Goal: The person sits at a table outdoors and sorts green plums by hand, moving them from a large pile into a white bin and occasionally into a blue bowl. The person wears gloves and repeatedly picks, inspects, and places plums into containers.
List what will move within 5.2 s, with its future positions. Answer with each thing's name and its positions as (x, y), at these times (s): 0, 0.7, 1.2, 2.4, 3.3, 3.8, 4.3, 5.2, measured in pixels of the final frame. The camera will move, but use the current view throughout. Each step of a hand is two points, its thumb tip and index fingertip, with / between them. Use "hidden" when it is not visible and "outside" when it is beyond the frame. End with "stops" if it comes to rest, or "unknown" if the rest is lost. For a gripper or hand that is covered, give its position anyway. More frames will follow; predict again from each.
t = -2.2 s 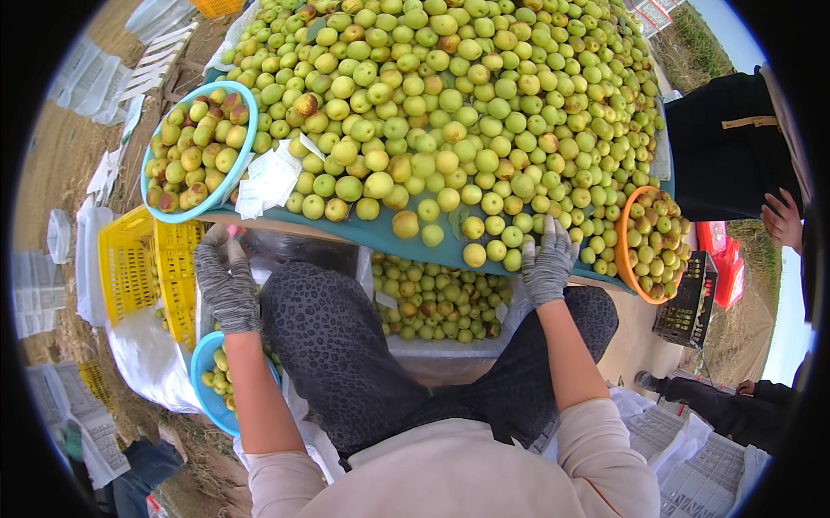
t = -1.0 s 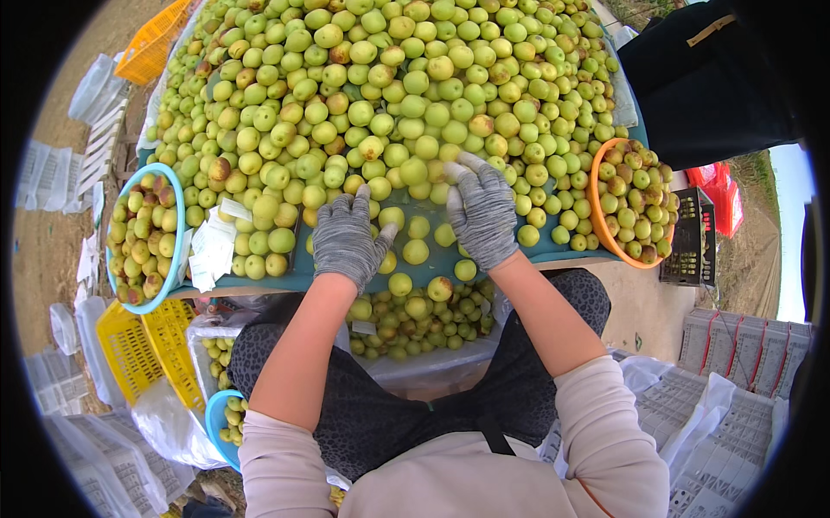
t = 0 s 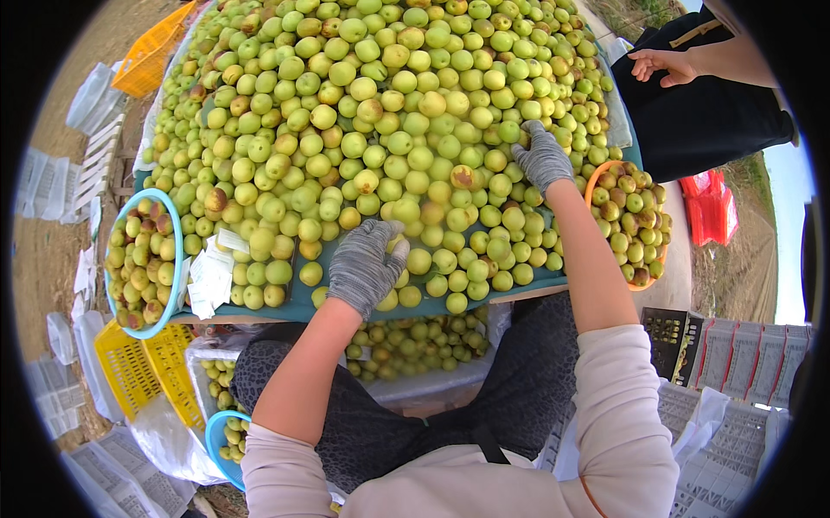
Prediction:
brown-blotched yellow plum: hidden (379, 242) (390, 258) (373, 212) (182, 441) hidden hidden hidden
small yellow-green plum: hidden hidden hidden (485, 177) (453, 370) hidden hidden hidden
left hand: (401, 244)/(396, 227) (360, 213)/(390, 213) (390, 219)/(406, 208) (393, 216)/(380, 197) (157, 441)/(165, 430) (265, 475)/(265, 470) (306, 504)/(305, 507) (366, 321)/(337, 275)
right hand: (512, 150)/(527, 129) (499, 144)/(506, 137) (473, 189)/(476, 162) (472, 170)/(475, 160) (452, 365)/(443, 342) (423, 373)/(423, 376) (439, 364)/(436, 363) (427, 362)/(432, 338)

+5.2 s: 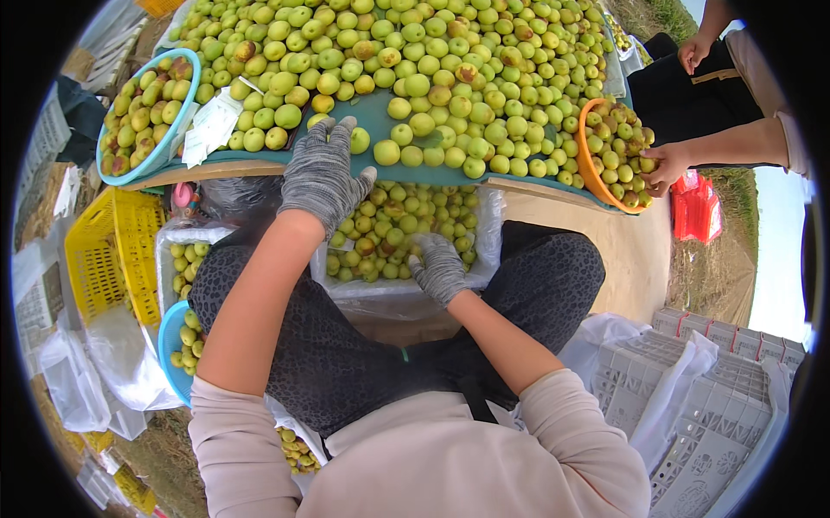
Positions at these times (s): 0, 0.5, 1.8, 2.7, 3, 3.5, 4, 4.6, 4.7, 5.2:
green plum: hidden hidden hidden (518, 102) (47, 211) hidden hidden hidden hidden hidden
left hand: (368, 166)/(350, 115) (421, 190)/(407, 116) (357, 78)/(351, 56) (418, 127)/(399, 101) (416, 133)/(392, 104) (421, 143)/(406, 132) (422, 120)/(408, 89) (423, 115)/(413, 85) (428, 123)/(415, 85) (412, 97)/(401, 98)
right hand: (413, 260)/(420, 237) (447, 177)/(477, 126) (401, 143)/(406, 109) (504, 94)/(514, 85) (356, 75)/(355, 41) (458, 133)/(461, 122) (482, 78)/(491, 56) (539, 109)/(545, 87) (526, 126)/(530, 98) (491, 40)/(491, 32)

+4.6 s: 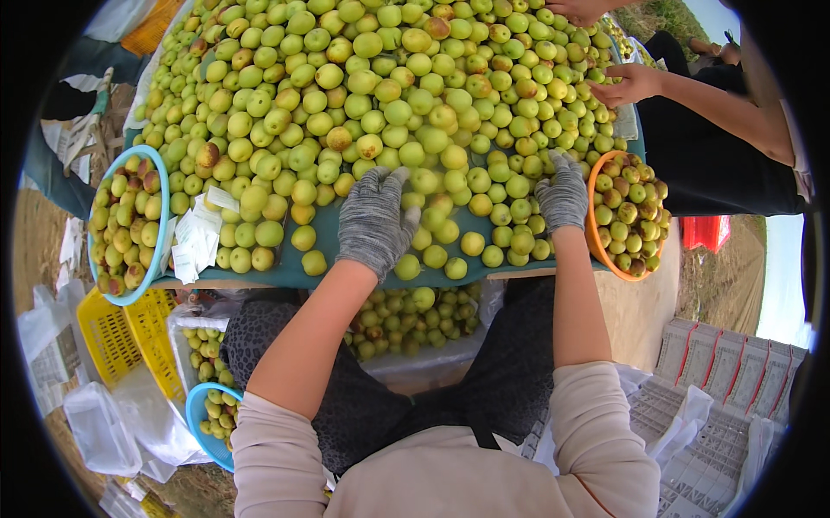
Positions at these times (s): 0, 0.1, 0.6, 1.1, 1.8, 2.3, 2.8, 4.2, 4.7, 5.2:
yellow-green plum: hidden hidden hidden hidden (387, 228) (394, 228) (185, 282) hidden hidden hidden
left hand: (414, 210)/(401, 173) (420, 216)/(403, 169) (400, 194)/(389, 192) (407, 182)/(410, 180) (390, 186)/(404, 177) (396, 187)/(411, 179) (163, 282)/(170, 255) (286, 475)/(292, 470) (255, 330)/(237, 307) (350, 221)/(314, 192)
right hand: (544, 178)/(550, 150) (529, 196)/(534, 162) (487, 98)/(488, 85) (435, 171)/(429, 149) (457, 102)/(461, 88) (434, 39)/(431, 24) (496, 207)/(490, 188) (388, 424)/(375, 423) (403, 254)/(394, 238) (339, 149)/(342, 129)

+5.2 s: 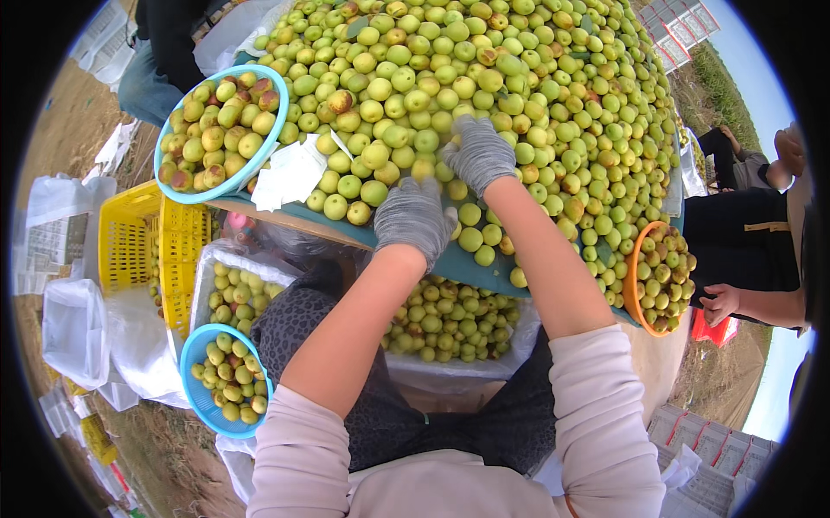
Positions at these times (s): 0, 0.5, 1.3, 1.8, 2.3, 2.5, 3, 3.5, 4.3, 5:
handful of yellowish plums: hidden (456, 200) (448, 201) (456, 229) (467, 266) (398, 293) hidden hidden hidden hidden
left hand: (451, 210)/(422, 175) (461, 166)/(467, 168) (430, 167)/(443, 161) (413, 172)/(423, 171) (488, 215)/(490, 216) (392, 248)/(408, 236) (227, 382)/(239, 380) (255, 442)/(267, 436) (234, 438)/(223, 442) (452, 268)/(438, 201)
right hand: (455, 147)/(460, 133) (516, 130)/(522, 115) (384, 104)/(370, 84) (357, 130)/(363, 100) (555, 268)/(539, 248) (503, 364)/(493, 359) (417, 407)/(413, 401) (438, 408)/(433, 403) (437, 407)/(432, 402) (528, 288)/(561, 254)

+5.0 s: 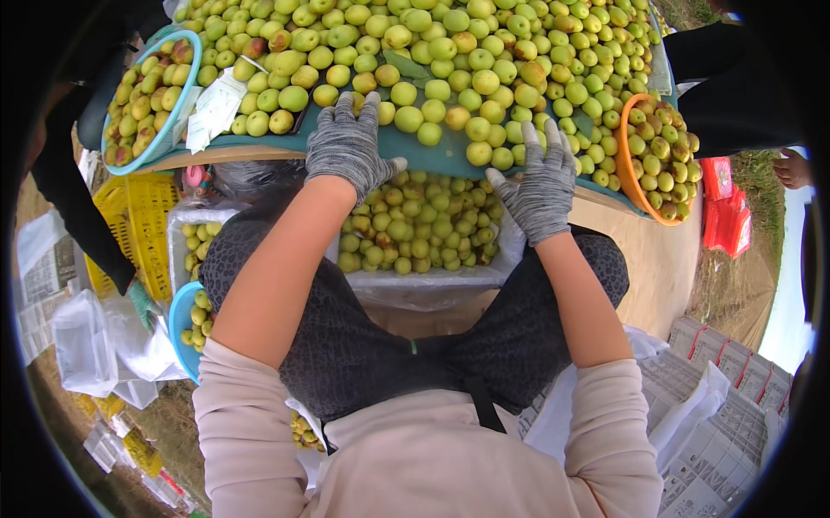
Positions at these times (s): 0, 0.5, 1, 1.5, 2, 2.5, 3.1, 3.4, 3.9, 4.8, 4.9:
green plum with red-brown patch: hidden hidden hidden hidden hidden hidden hidden hidden hidden (337, 117) (70, 265)
left hand: (399, 159)/(369, 91) (409, 147)/(382, 88) (405, 139)/(387, 91) (417, 160)/(381, 88) (458, 170)/(443, 105) (434, 147)/(425, 122) (409, 156)/(396, 124) (404, 165)/(398, 125) (399, 155)/(388, 121) (406, 169)/(407, 144) (406, 155)/(409, 127)
right hand: (497, 170)/(527, 125) (548, 97)/(552, 88) (303, 214)/(298, 162) (532, 166)/(567, 144) (467, 148)/(483, 123) (394, 253)/(389, 227) (466, 228)/(475, 197) (381, 263)/(406, 230) (441, 187)/(446, 176) (342, 245)/(380, 102) (215, 307)/(215, 155)

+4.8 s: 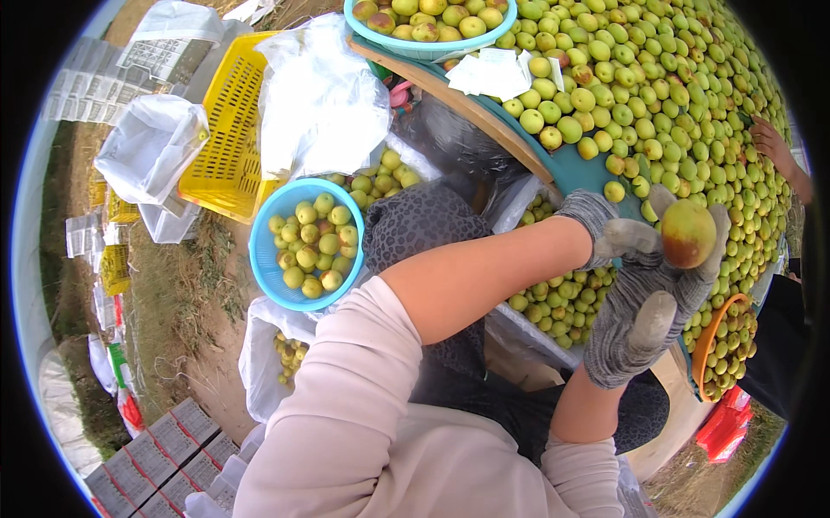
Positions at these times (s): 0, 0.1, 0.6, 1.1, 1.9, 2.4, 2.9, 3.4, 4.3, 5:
green plum with red-brown patch: (687, 233) (321, 50) hidden hidden hidden hidden hidden hidden hidden hidden
left hand: (610, 250)/(615, 231) (625, 244)/(631, 224) (606, 245)/(606, 233) (644, 256)/(631, 233) (648, 242)/(642, 204) (648, 226)/(641, 204) (622, 252)/(642, 199) (627, 259)/(651, 202) (642, 265)/(638, 231) (646, 227)/(636, 203)
right hand: (657, 306)/(693, 236) (571, 281)/(639, 181) (543, 294)/(574, 288) (561, 286)/(577, 264) (543, 309)/(547, 289) (521, 283)/(542, 259) (666, 285)/(690, 284) (661, 244)/(672, 233) (496, 306)/(522, 279) (501, 291)/(503, 278)

